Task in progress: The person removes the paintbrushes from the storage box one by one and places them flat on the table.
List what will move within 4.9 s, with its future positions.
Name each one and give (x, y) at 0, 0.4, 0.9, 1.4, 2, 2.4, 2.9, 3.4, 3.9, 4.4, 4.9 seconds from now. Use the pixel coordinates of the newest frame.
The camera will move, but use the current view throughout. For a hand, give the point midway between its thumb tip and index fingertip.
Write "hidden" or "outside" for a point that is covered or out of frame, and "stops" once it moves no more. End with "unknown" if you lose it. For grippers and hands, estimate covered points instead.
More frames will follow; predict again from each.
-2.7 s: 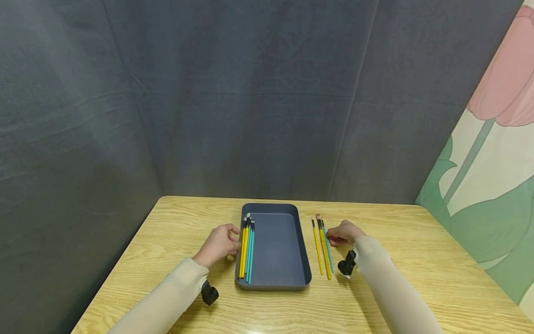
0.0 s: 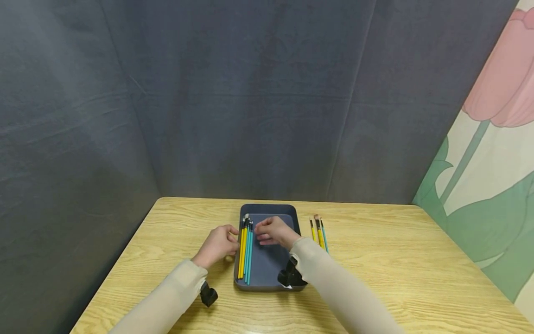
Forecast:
right hand: (261, 229) (258, 237) (257, 241) (255, 241) (257, 242) (258, 241) (257, 241) (259, 240) (259, 240) (259, 238) (260, 234)

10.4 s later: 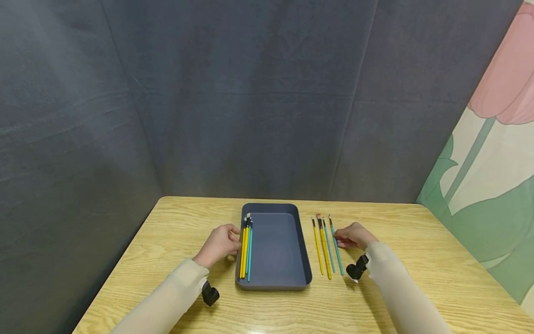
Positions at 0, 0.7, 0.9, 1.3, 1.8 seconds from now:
right hand: (339, 236) (333, 220) (326, 218) (313, 215) (287, 214)

